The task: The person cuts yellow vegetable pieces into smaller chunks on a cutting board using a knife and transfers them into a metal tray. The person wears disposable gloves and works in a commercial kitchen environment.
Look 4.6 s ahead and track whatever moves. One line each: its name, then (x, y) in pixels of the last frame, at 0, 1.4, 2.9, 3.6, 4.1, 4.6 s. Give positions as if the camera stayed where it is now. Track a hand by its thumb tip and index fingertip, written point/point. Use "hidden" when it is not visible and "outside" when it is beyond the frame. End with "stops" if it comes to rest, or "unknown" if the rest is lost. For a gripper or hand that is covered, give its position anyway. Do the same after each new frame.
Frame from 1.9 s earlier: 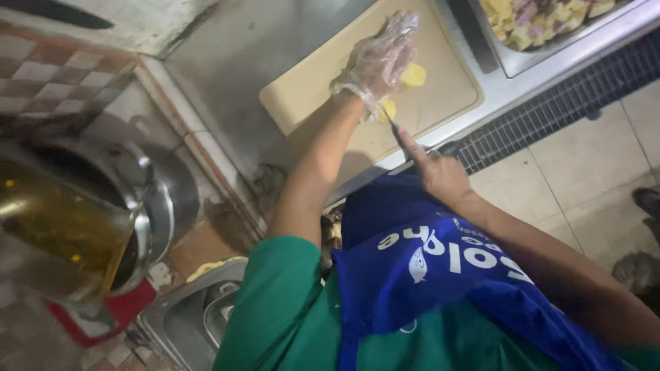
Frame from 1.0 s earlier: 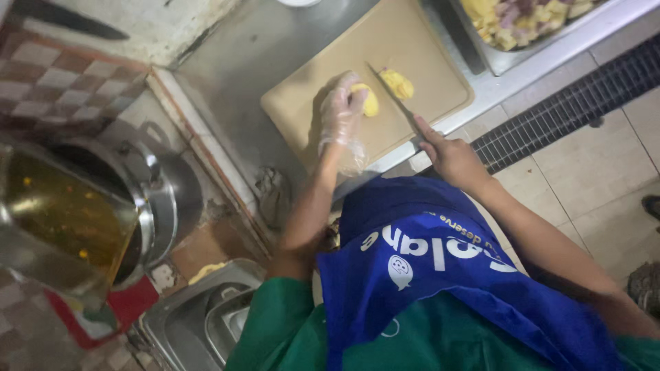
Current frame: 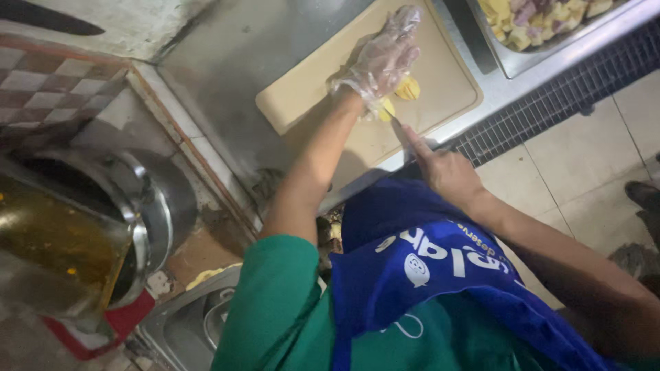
kitchen knife: (396, 124) (432, 106) (406, 119) (395, 126) (391, 130) (396, 125)
yellow vegetable pieces: (396, 99) (396, 105) (393, 117) stops
left hand: (414, 45)/(418, 9) (406, 122)/(392, 74) (417, 30)/outside (408, 51)/(416, 19) (398, 49)/(403, 16) (388, 30)/outside
right hand: (423, 161)/(411, 120) (438, 165)/(448, 130) (431, 146)/(423, 117) (413, 157)/(406, 123) (414, 180)/(406, 135) (416, 151)/(403, 120)

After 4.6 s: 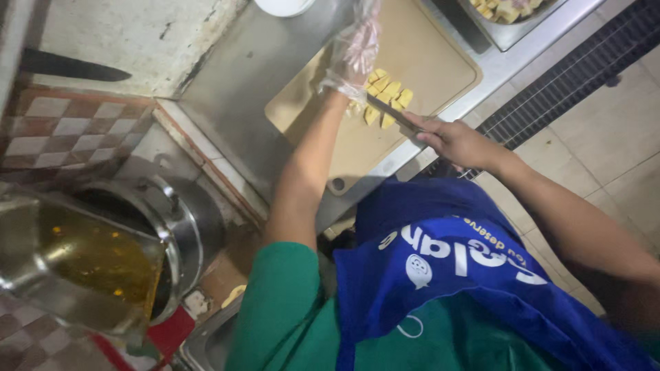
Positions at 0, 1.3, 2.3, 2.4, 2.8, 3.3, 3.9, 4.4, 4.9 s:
kitchen knife: (394, 113) (438, 88) (518, 66) (497, 88) (422, 102) (532, 48) (557, 96) (418, 95) (418, 87)
yellow vegetable pieces: (383, 99) (412, 80) outside outside outside outside outside hidden hidden
long yellow vegetable piece: hidden hidden hidden hidden outside outside outside (384, 96) (390, 87)
left hand: (373, 27)/outside (418, 80)/(411, 63) outside outside (383, 81)/(388, 69) outside outside (377, 93)/(365, 61) (412, 101)/(378, 63)
right hand: (418, 135)/(400, 108) (457, 133)/(455, 103) (519, 121)/(525, 86) (508, 146)/(511, 110) (448, 141)/(441, 117) (525, 123)/(542, 82) (531, 164)/(567, 119) (446, 139)/(446, 105) (442, 131)/(440, 100)

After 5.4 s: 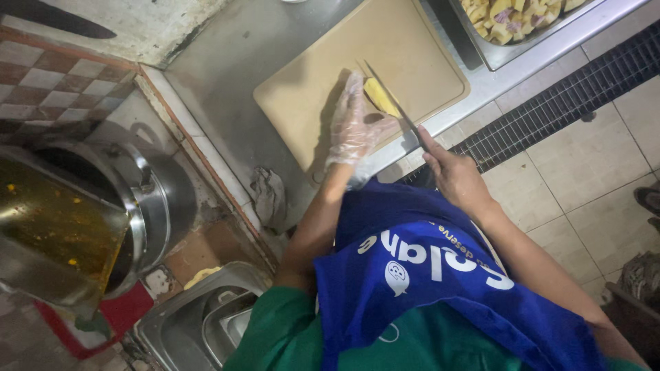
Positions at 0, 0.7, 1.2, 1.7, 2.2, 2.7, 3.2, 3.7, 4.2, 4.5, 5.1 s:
kitchen knife: (398, 107) (403, 117) (400, 128) (403, 115) (401, 90) (388, 97) (387, 101) (385, 115) (388, 118) (392, 115) (429, 105)
long yellow vegetable piece: (381, 98) (390, 103) (390, 103) (390, 103) (388, 96) (361, 89) (371, 87) (373, 97) stops
left hand: (394, 118)/(355, 72) (428, 56)/(419, 22) (419, 59)/(414, 24) (417, 53)/(417, 11) (387, 120)/(377, 87) (347, 85)/(333, 95) (379, 104)/(350, 69) (397, 43)/(388, 7) (396, 33)/outside (385, 24)/outside (363, 120)/(396, 56)
right hand: (425, 158)/(422, 127) (423, 157)/(416, 122) (417, 161)/(412, 127) (415, 133)/(414, 94) (415, 141)/(419, 107) (408, 144)/(407, 112) (409, 144)/(405, 111) (411, 150)/(398, 117) (403, 146)/(394, 117) (409, 135)/(400, 110) (439, 160)/(446, 128)

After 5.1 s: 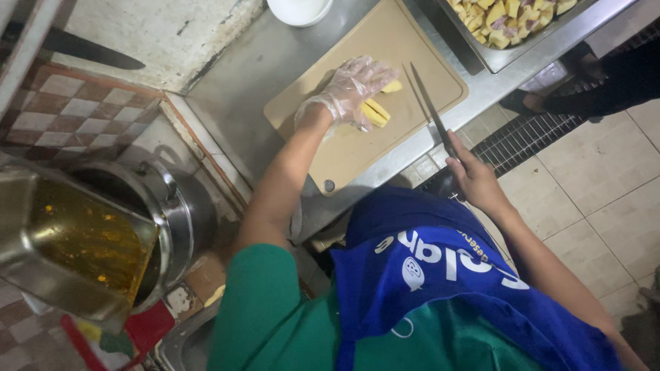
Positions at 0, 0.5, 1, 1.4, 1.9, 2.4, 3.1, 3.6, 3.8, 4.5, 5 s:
kitchen knife: (433, 111) (424, 115) (417, 115) (424, 113) (404, 111) (403, 114) (438, 105) (388, 116) (393, 104) (395, 121) (393, 120)
long yellow vegetable piece: (378, 105) (382, 116) (387, 113) (379, 116) (375, 110) (379, 114) (383, 114) (371, 115) (373, 109) (360, 97) (360, 97)
left hand: (370, 130)/(398, 69) (377, 135)/(392, 96) (389, 118)/(392, 108) (373, 102)/(384, 93) (365, 92)/(364, 92) (414, 59)/(418, 24) (378, 140)/(404, 93) (387, 127)/(361, 92) (391, 120)/(355, 90) (406, 65)/(399, 25) (392, 48)/(394, 20)
right hand: (448, 163)/(451, 132) (441, 162)/(444, 131) (435, 163)/(436, 132) (441, 161)/(443, 130) (433, 153)/(427, 123) (431, 145)/(415, 116) (457, 152)/(456, 125) (416, 152)/(408, 124) (421, 142)/(412, 114) (423, 153)/(410, 127) (421, 152)/(408, 123)

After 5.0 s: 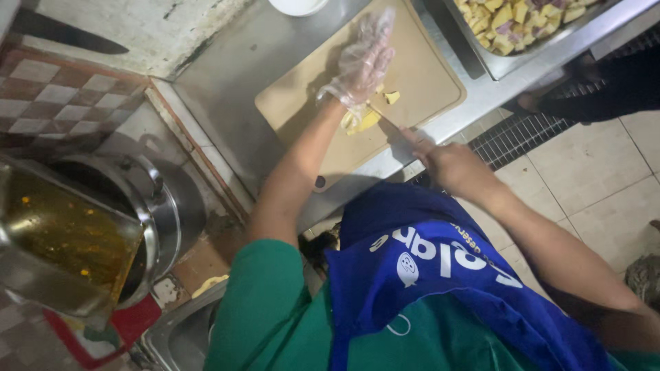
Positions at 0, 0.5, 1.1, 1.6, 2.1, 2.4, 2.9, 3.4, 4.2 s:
kitchen knife: (389, 122) (394, 124) (378, 123) (404, 100) (374, 152) (385, 167) (390, 150) (378, 155) (376, 157)
left hand: (393, 44)/(396, 14) (395, 37)/(394, 2) (385, 54)/(378, 19) (329, 59)/(320, 35) (327, 79)/(317, 61) (400, 97)/(399, 67) (391, 73)/(394, 49) (368, 79)/(364, 52) (365, 84)/(363, 63)
right hand: (416, 157)/(404, 125) (413, 142)/(403, 121) (397, 149)/(387, 119) (428, 151)/(424, 120) (404, 202)/(399, 171) (407, 198)/(397, 169) (412, 168)/(399, 146) (404, 191)/(390, 158) (401, 190)/(388, 163)

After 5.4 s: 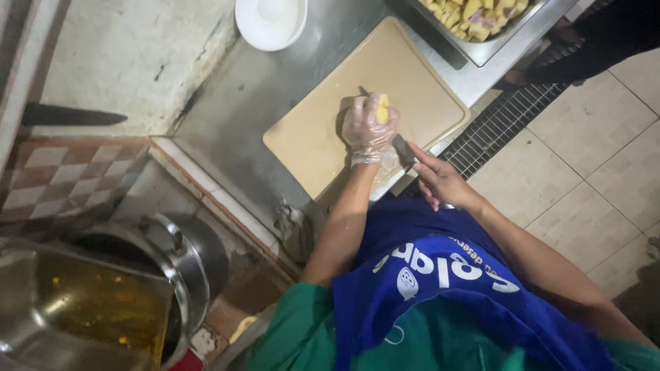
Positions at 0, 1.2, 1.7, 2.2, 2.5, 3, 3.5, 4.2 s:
kitchen knife: (398, 142) (436, 121) (394, 150) (452, 95) (502, 96) (505, 111) (388, 158) (428, 115)
long yellow vegetable piece: (381, 109) outside outside outside outside outside hidden hidden
yellow vegetable chunk: hidden hidden hidden outside outside outside (312, 55) (320, 132)
left hand: (387, 106)/(380, 97) (389, 52)/(389, 23) (349, 117)/(340, 118) (447, 12)/outside outside outside (330, 76)/(297, 48) (362, 101)/(358, 106)
right hand: (416, 166)/(407, 142) (470, 167)/(461, 140) (423, 171)/(408, 151) (467, 130)/(460, 103) (514, 151)/(514, 121) (513, 164)/(515, 133) (430, 187)/(412, 159) (455, 153)/(449, 120)

